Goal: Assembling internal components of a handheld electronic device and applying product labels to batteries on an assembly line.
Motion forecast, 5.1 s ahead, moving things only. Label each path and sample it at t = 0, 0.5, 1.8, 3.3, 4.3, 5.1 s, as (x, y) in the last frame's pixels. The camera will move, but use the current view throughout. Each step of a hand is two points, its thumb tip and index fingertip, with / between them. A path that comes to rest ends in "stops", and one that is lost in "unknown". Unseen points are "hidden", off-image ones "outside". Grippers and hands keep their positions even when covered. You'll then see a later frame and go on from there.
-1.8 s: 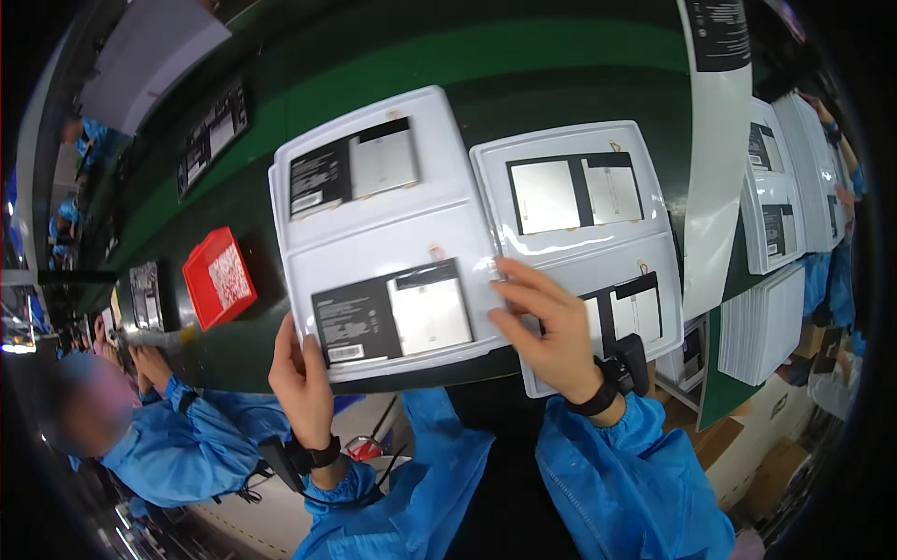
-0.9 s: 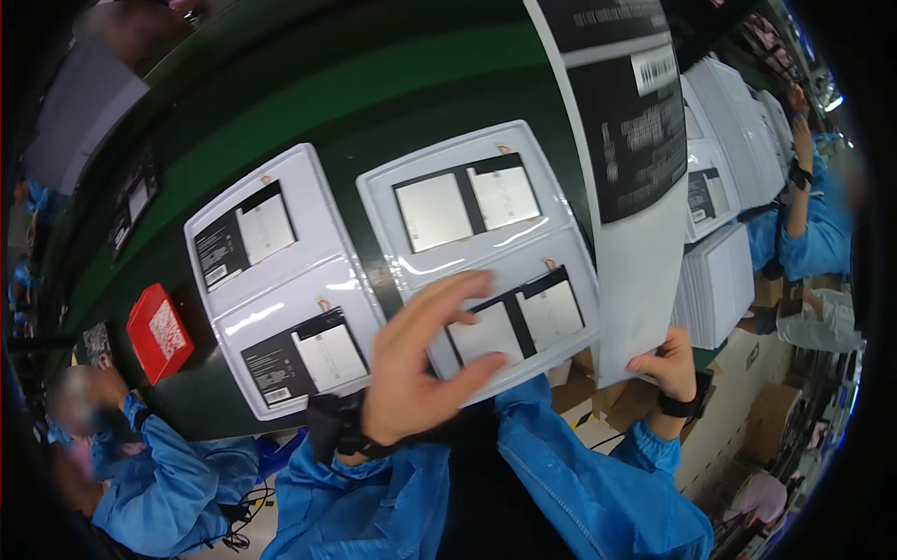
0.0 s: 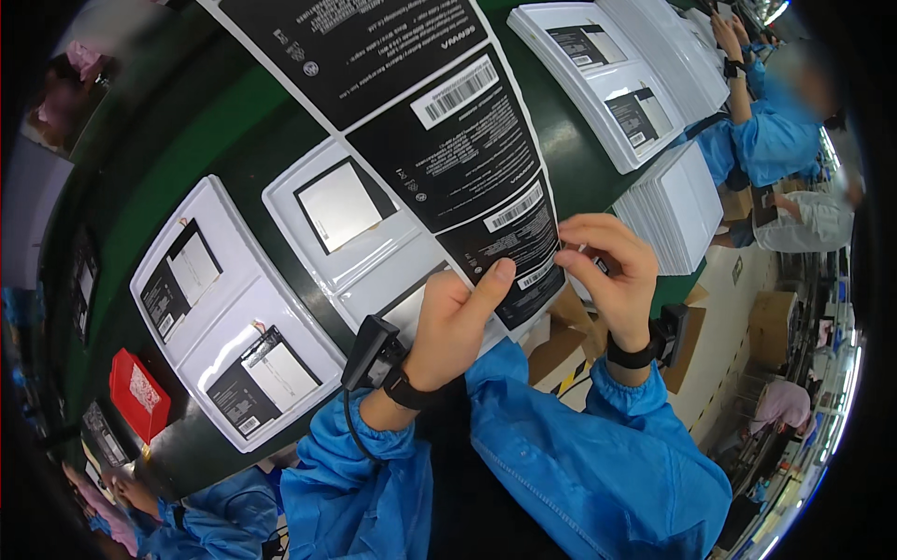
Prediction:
long backing strip of black labels: (448, 147) (404, 149) (500, 85) (500, 85) (383, 34) (361, 17)
black barcode label: (533, 291) (521, 294) (348, 259) (348, 199) hidden (358, 198)
black barcode label: (502, 241) (502, 241) (502, 241) (502, 241) (484, 171) (403, 223)
left hand: (501, 266)/(521, 255) (502, 270)/(510, 233) (321, 287)/(310, 256) (389, 261)/(356, 197) (441, 89)/(465, 80) (389, 258)/(405, 227)
right hand: (559, 256)/(564, 236) (558, 271)/(564, 258) (380, 242)/(390, 241) (406, 240)/(399, 210) (519, 126)/(522, 112) (480, 248)/(479, 231)

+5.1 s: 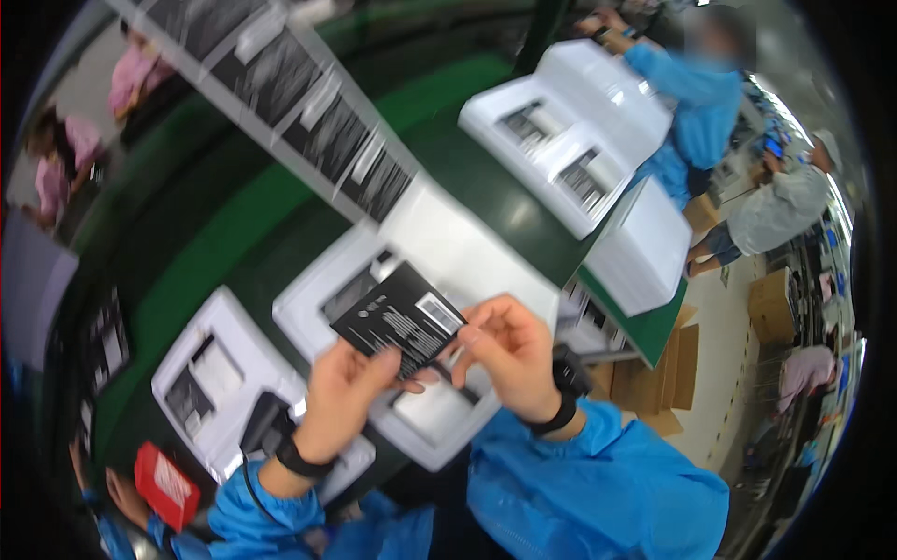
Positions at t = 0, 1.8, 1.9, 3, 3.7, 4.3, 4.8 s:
white plastic tray with two batteries: (385, 347) (385, 347) (385, 347) (291, 376) (247, 416) (291, 385) (401, 291)
black barcode label: (350, 291) (350, 291) (350, 291) (232, 350) (188, 407) (217, 369) (353, 239)
black barcode label: (399, 321) (422, 396) (426, 393) (304, 454) (257, 481) (293, 454) (407, 347)
left hand: (394, 354)/(402, 325) (428, 447)/(417, 413) (475, 445)/(455, 390) (349, 508)/(338, 499) (204, 464)/(177, 448) (234, 431)/(201, 409) (336, 330)/(325, 286)
right hand: (466, 335)/(463, 322) (503, 345)/(501, 336) (514, 325)/(515, 304) (384, 351)/(381, 341) (419, 296)/(429, 259) (448, 261)/(451, 243) (553, 249)/(550, 260)

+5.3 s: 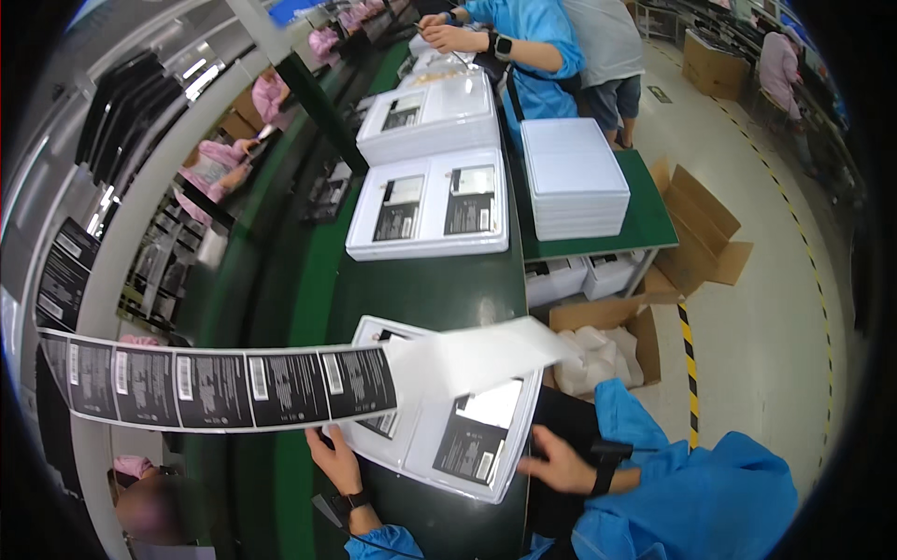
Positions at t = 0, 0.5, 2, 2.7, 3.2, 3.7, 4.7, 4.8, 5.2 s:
white plastic tray with two batteries: (432, 413) (472, 431) (522, 213) (472, 179) (460, 197) (451, 197) stops
black barcode label: (396, 424) (421, 449) (497, 243) (412, 193) (403, 211) stops
black barcode label: (469, 448) (530, 444) (595, 231) (529, 164) (508, 198) stops
left hand: (333, 430)/(318, 422) (393, 466)/(370, 472) (413, 283)/(411, 268) (381, 262)/(364, 243) (375, 255)/(353, 236) (457, 345)/(463, 327) (350, 334)/(329, 323) (346, 310)/(318, 297) (322, 296)/(314, 293)
right hand: (518, 457)/(520, 434) (554, 425)/(543, 411) (610, 206)/(586, 209) (532, 150)/(520, 155) (635, 144)/(628, 155) (480, 440)/(464, 423) (367, 343)/(366, 327) (365, 343)/(365, 332) (362, 353)/(368, 348)

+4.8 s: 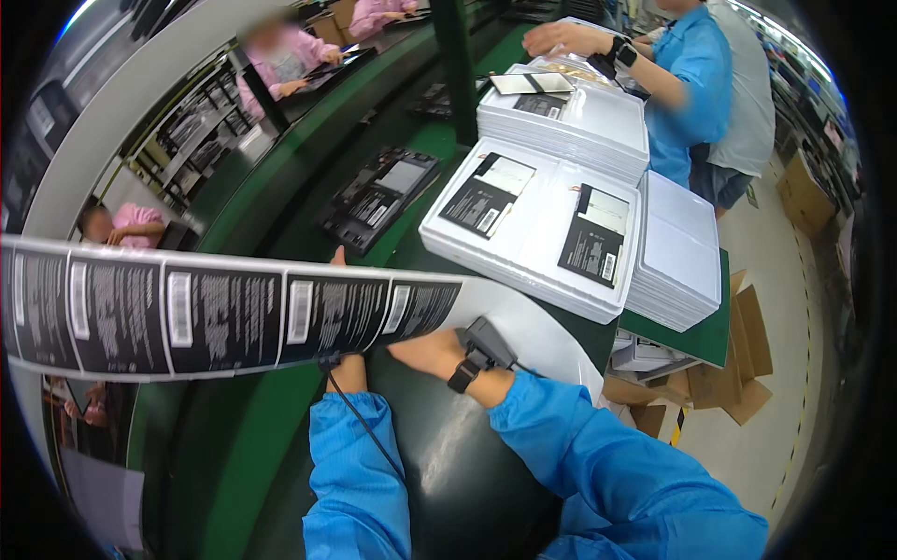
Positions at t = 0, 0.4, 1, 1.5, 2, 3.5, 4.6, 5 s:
open black tablet chassis: (378, 196) (378, 196) (378, 196) (361, 204) (341, 362) (393, 512) stops
black tweezers: hidden hidden hidden hidden hidden (532, 445) (426, 497) (424, 500)
left hand: (365, 278)/(341, 254) (345, 252)/(339, 245) (350, 258)/(340, 252) (328, 254)/(322, 251) (277, 385)/(271, 364) (409, 470)/(391, 453) (387, 510)/(376, 501) (389, 513)/(377, 501)
right hand: (372, 329)/(377, 314) (365, 338)/(373, 332) (368, 337)/(374, 329) (372, 338)/(374, 324) (429, 311)/(432, 296) (511, 430)/(503, 422) (408, 505)/(406, 490) (409, 507)/(406, 493)

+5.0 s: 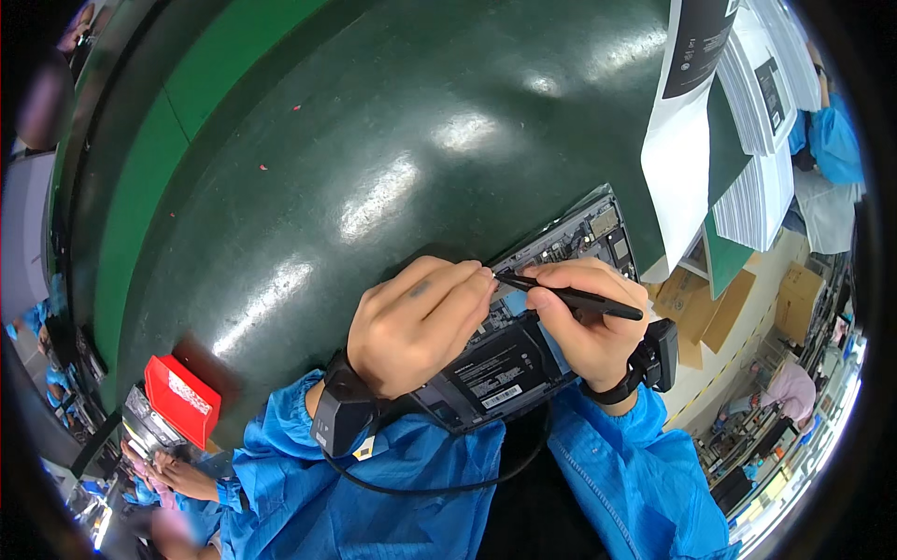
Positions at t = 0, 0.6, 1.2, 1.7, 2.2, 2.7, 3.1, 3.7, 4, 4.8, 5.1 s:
open black tablet chassis: (519, 315) (523, 317) (495, 340) (495, 340) (524, 328) (539, 322) (523, 323) stops
black tweezers: (569, 295) (571, 300) (583, 278) (580, 290) (594, 286) (592, 294) (596, 296) (602, 286) (594, 285) stops
left hand: (478, 294)/(482, 275) (477, 297)/(484, 276) (192, 400)/(189, 398) (209, 383)/(195, 379) (501, 290)/(499, 259) (483, 290)/(489, 272) (495, 287)/(499, 269) (494, 294)/(492, 276) (491, 296)/(489, 278) (491, 288)/(487, 273) (485, 293)/(488, 276)
right hand: (530, 296)/(541, 275) (532, 302)/(538, 285) (559, 290)/(558, 264) (550, 304)/(552, 273) (560, 292)/(561, 271) (556, 295)/(562, 272) (557, 300)/(567, 278) (567, 288)/(570, 270) (559, 288)/(561, 268) stops

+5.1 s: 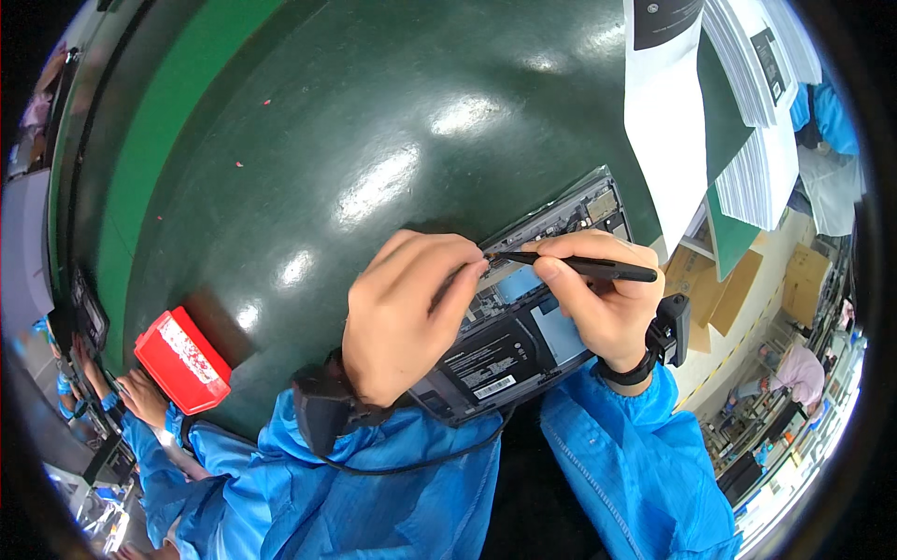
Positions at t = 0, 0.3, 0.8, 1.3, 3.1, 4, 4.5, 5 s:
open black tablet chassis: (505, 302) (503, 307) (498, 306) (497, 310) (213, 52) (180, 51) stops
open black tablet chassis: hidden hidden hidden hidden outside outside outside (478, 213)
black tweezers: (577, 265) (574, 265) (567, 261) (551, 280) outside hidden hidden (633, 127)
left hand: (467, 276)/(468, 257) (453, 302)/(474, 264) (464, 294)/(478, 259) (463, 294)/(471, 270) (238, 80)/(236, 40) outside outside (352, 209)/(324, 197)
right hand: (537, 267)/(540, 247) (538, 264)/(540, 246) (531, 260)/(531, 244) (514, 284)/(515, 267) outside outside outside (616, 119)/(595, 94)

